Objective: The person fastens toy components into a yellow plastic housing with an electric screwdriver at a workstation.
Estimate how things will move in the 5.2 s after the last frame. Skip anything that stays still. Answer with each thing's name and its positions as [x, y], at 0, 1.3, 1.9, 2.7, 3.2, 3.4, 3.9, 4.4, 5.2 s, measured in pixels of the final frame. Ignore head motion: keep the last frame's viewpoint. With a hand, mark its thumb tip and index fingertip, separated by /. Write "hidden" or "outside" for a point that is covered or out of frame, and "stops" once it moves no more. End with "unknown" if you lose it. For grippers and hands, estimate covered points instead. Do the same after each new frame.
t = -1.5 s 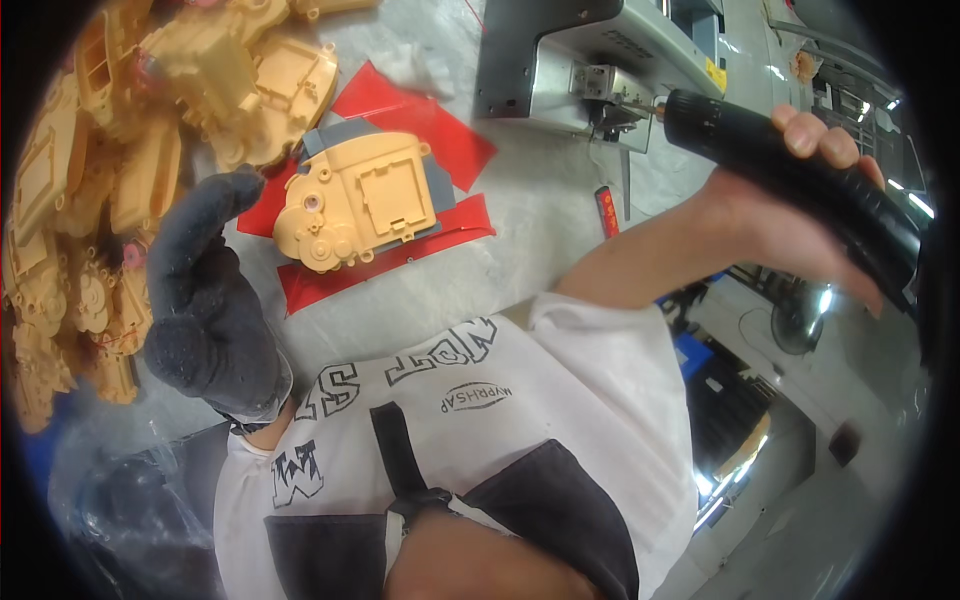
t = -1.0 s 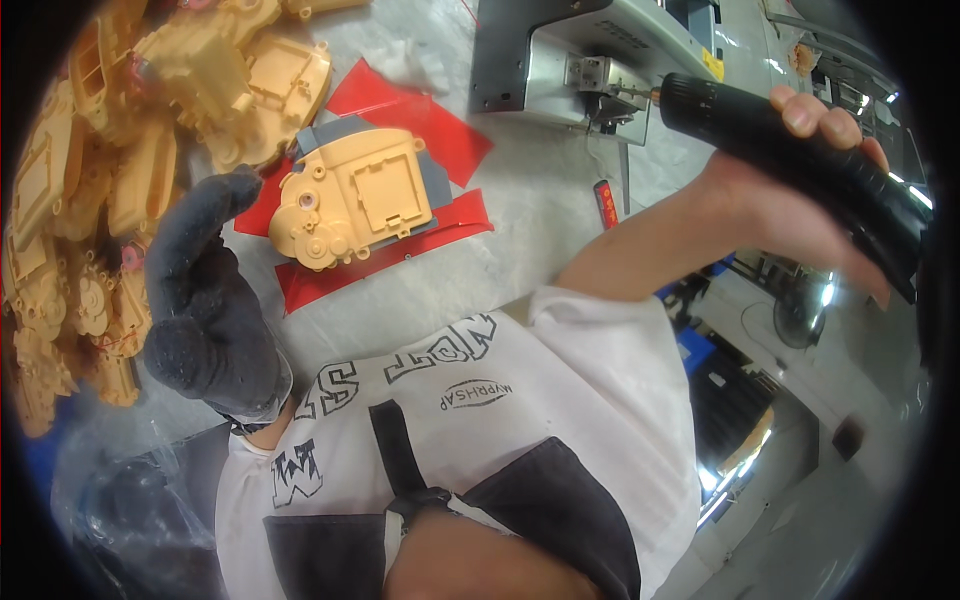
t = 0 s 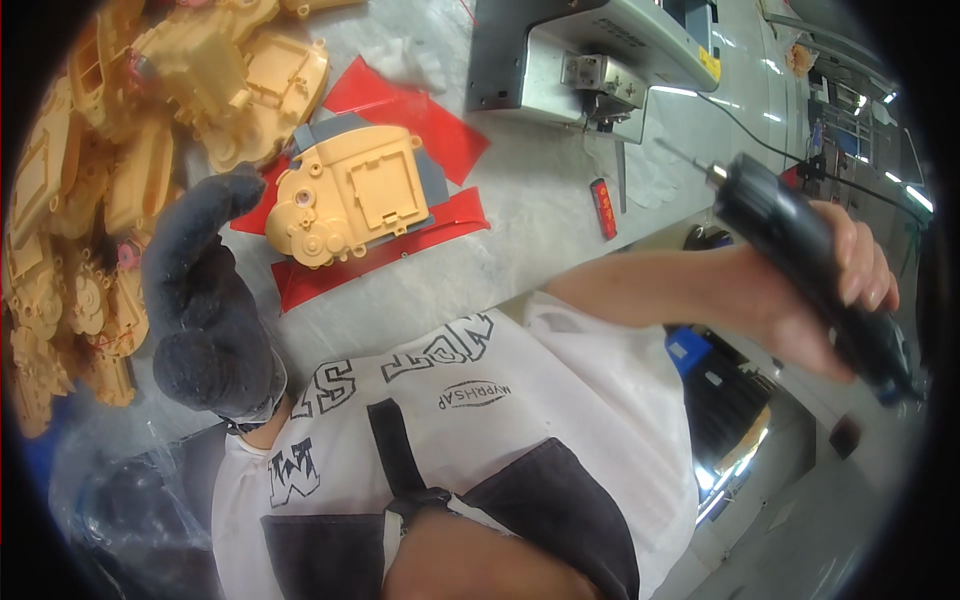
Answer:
black electric screwdriver: [810, 267] [682, 234] [668, 200] [669, 269] [760, 259] [791, 217] [660, 333] [589, 350] [526, 353]
left hand: [154, 386]/[207, 185] [312, 355]/[274, 193] [308, 324]/[272, 186] [285, 281]/[270, 181] [283, 286]/[269, 185] [282, 282]/[270, 180] [235, 205]/[227, 159] [297, 218]/[282, 160] [285, 211]/[280, 158]
right hand: [868, 381]/[892, 315] [701, 288]/[726, 178] [631, 196]/[702, 179] [640, 239]/[731, 241] [818, 346]/[852, 263] [848, 307]/[864, 207] [751, 448]/[816, 289] [681, 504]/[773, 300] [598, 511]/[631, 292]

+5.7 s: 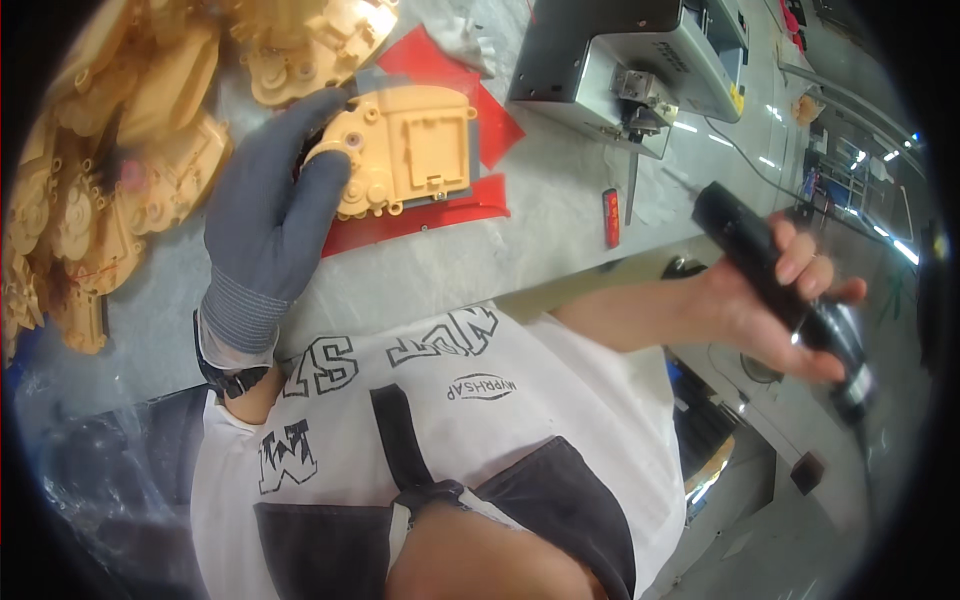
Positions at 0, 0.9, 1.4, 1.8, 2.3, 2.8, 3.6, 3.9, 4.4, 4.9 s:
black electric screwdriver: [783, 288] [781, 201] [626, 336] [501, 375] [351, 377] [576, 358] [604, 292] [569, 283] [615, 288] [779, 242]
left hand: [333, 157]/[330, 103] [334, 152]/[330, 101] [322, 153]/[327, 101] [328, 154]/[329, 101] [336, 144]/[335, 99] [342, 149]/[336, 107] [338, 147]/[334, 95] [325, 149]/[325, 96] [329, 151]/[325, 100] [312, 156]/[323, 106]
right hand: [832, 396]/[863, 286] [850, 295]/[829, 173] [695, 501]/[749, 355] [561, 587]/[578, 472] [415, 599]/[291, 382] [658, 557]/[676, 407] [703, 482]/[691, 251] [657, 497]/[619, 248] [708, 479]/[723, 253] [843, 344]/[840, 219]

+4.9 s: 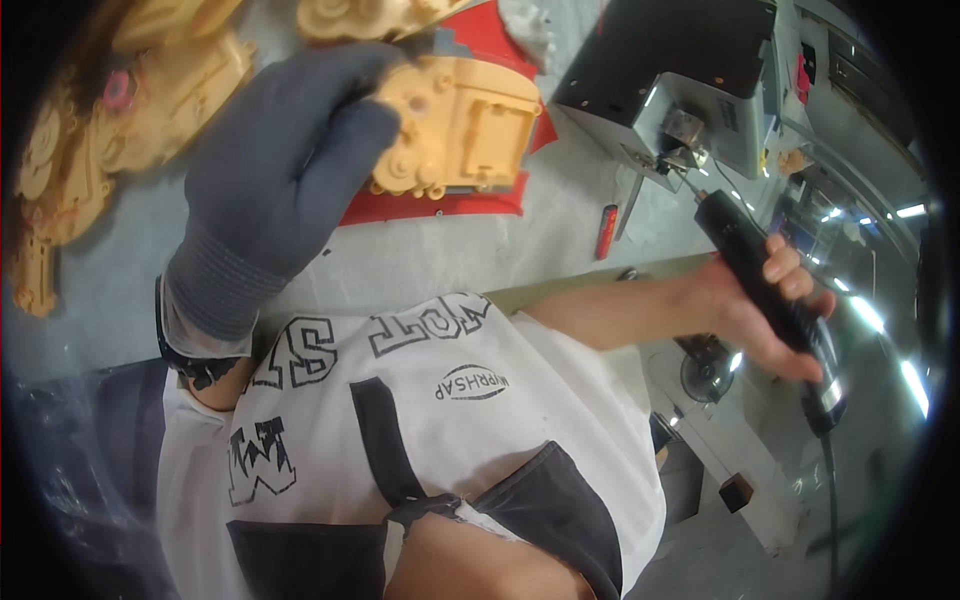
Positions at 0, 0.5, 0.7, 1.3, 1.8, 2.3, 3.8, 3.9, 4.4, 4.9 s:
black electric screwdriver: [773, 297] [734, 322] [796, 268] [757, 124] [779, 186] [782, 313] [741, 287] [740, 282] [737, 274] [782, 313]
yellow plastic housing: [454, 127] [454, 127] [454, 127] [454, 127] [434, 137] hidden hidden hidden hidden hidden
yellow plastic housing: hidden hidden hidden hidden hidden hidden [424, 259] [412, 225] [481, 124] [479, 133]
left hand: [352, 111]/[380, 54] [358, 93]/[355, 57] [368, 95]/[370, 50] [376, 109]/[374, 48] [412, 131]/[397, 50] unknown
right hand: [811, 394]/[829, 292] [790, 490]/[868, 357] unknown

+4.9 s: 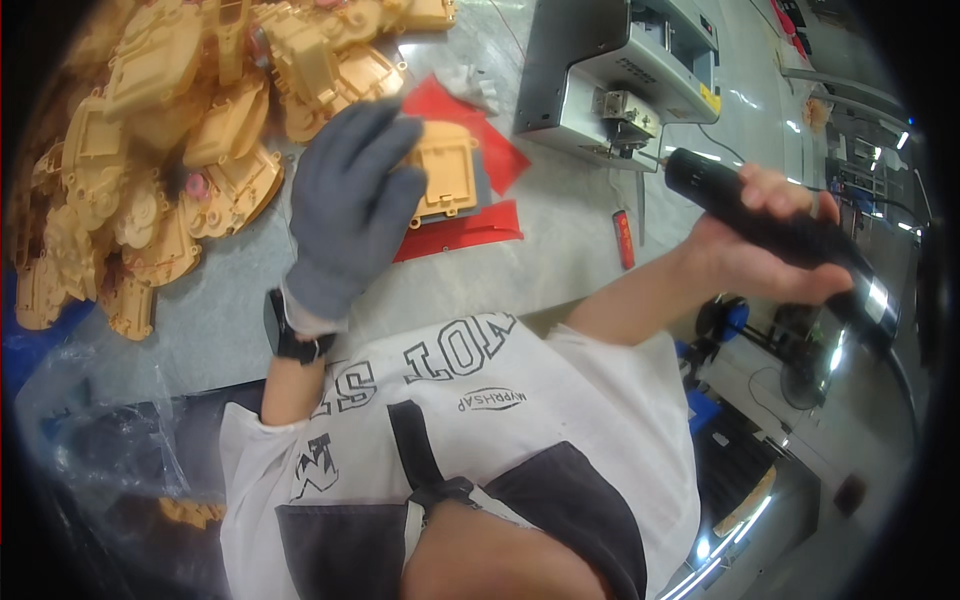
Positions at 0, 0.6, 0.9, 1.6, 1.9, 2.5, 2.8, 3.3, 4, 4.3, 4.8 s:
black electric screwdriver: [787, 234] [690, 284] [608, 247] [621, 247] [627, 249] [630, 247] [632, 246] [611, 234] [565, 242] [557, 231] [709, 247]
left hand: [412, 168]/[410, 122] [375, 166]/[371, 136] [374, 168]/[372, 131] [454, 247]/[415, 227] [445, 240]/[416, 225] [440, 239]/[430, 217] [442, 242]/[436, 217] [390, 204]/[378, 142] [372, 181]/[365, 139] stops
right hand: [842, 313]/[828, 197] [772, 449]/[785, 223] [732, 422]/[656, 152] [760, 410]/[707, 170] [767, 407]/[718, 183] unknown

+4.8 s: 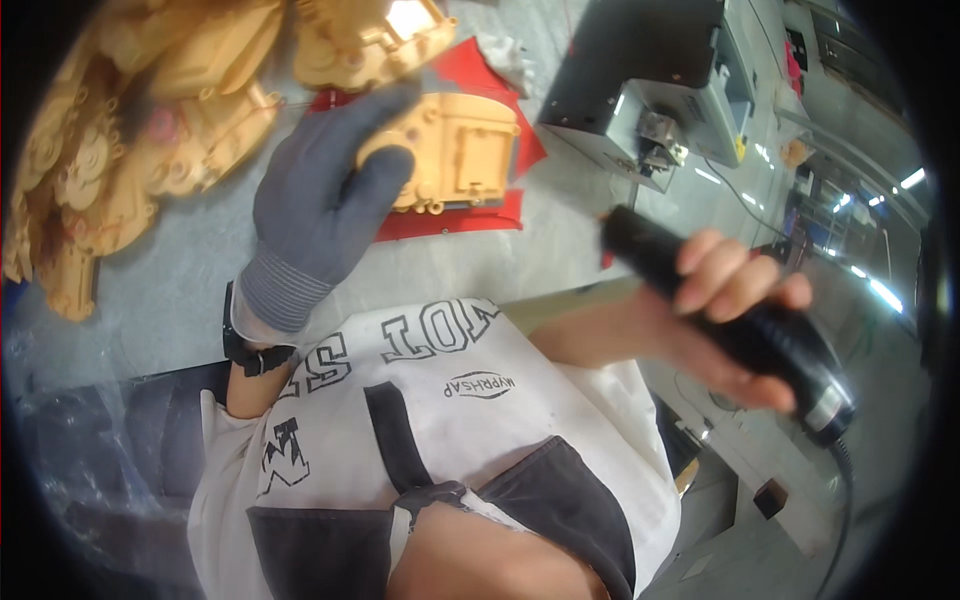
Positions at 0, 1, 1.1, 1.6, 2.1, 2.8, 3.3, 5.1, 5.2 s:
black electric screwdriver: [738, 312] [628, 379] [611, 362] [571, 328] [779, 309] [781, 222] [768, 262] [805, 300] [820, 281]
left hand: [400, 156]/[395, 101] [381, 151]/[402, 98] [385, 153]/[407, 99] [389, 152]/[405, 102] [384, 154]/[394, 104] [386, 154]/[397, 97] [389, 146]/[382, 80] [146, 531]/[167, 572] [185, 585]/outside
right hand: [776, 421]/[809, 290] [658, 551]/[740, 387] [650, 547]/[712, 356] [635, 534]/[625, 240] [821, 410]/[848, 294] [836, 267]/[812, 194] [831, 451]/[873, 225] [844, 392]/[880, 294] [850, 368]/[884, 256]

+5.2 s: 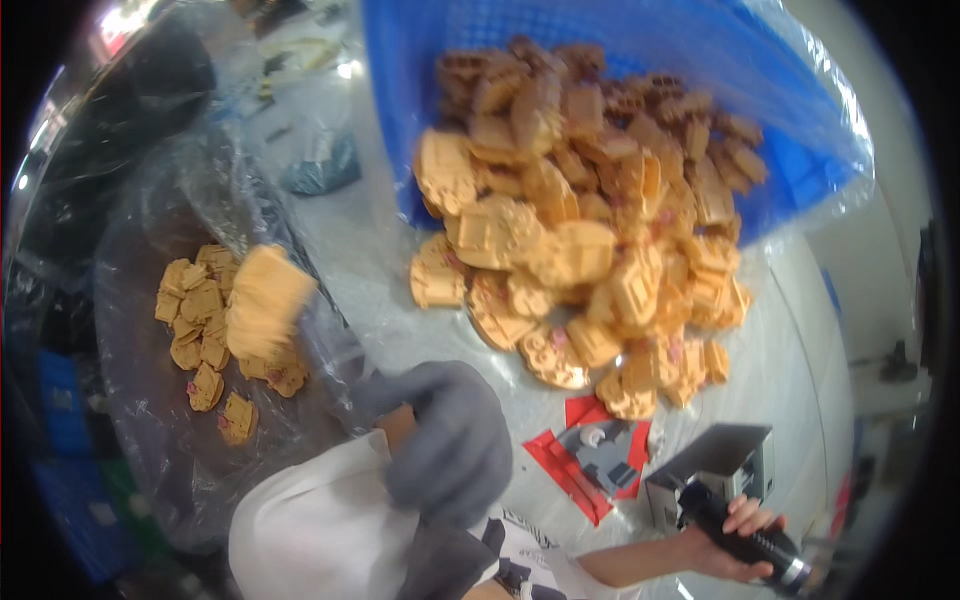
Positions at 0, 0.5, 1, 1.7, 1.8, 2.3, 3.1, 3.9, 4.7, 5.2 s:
black electric screwdriver: [744, 532] [743, 529] [748, 499] [769, 502] [769, 489] [759, 461] [742, 456] [702, 498] [683, 532] [667, 569]
gray plastic-lined bin: [222, 337] [222, 337] [222, 337] [222, 337] [222, 337] [221, 342] [250, 379] [231, 353] [222, 333] [218, 330]
left hand: [382, 419]/[412, 469] [541, 347]/[538, 302] [560, 392]/[565, 357] [283, 489]/[237, 481] [226, 497]/[185, 495] [231, 470]/[232, 464] [246, 448]/[247, 450] [249, 424]/[249, 436] [275, 418]/[271, 429] [252, 396]/[249, 406]
right hand: [763, 577]/[783, 515] [766, 567]/[783, 506] [789, 534]/[775, 492] [795, 533]/[804, 478] [798, 516]/[804, 465] [806, 482]/[798, 431] [800, 483]/[783, 424] [774, 500]/[741, 466] [739, 524]/[710, 509] [730, 556]/[692, 551]

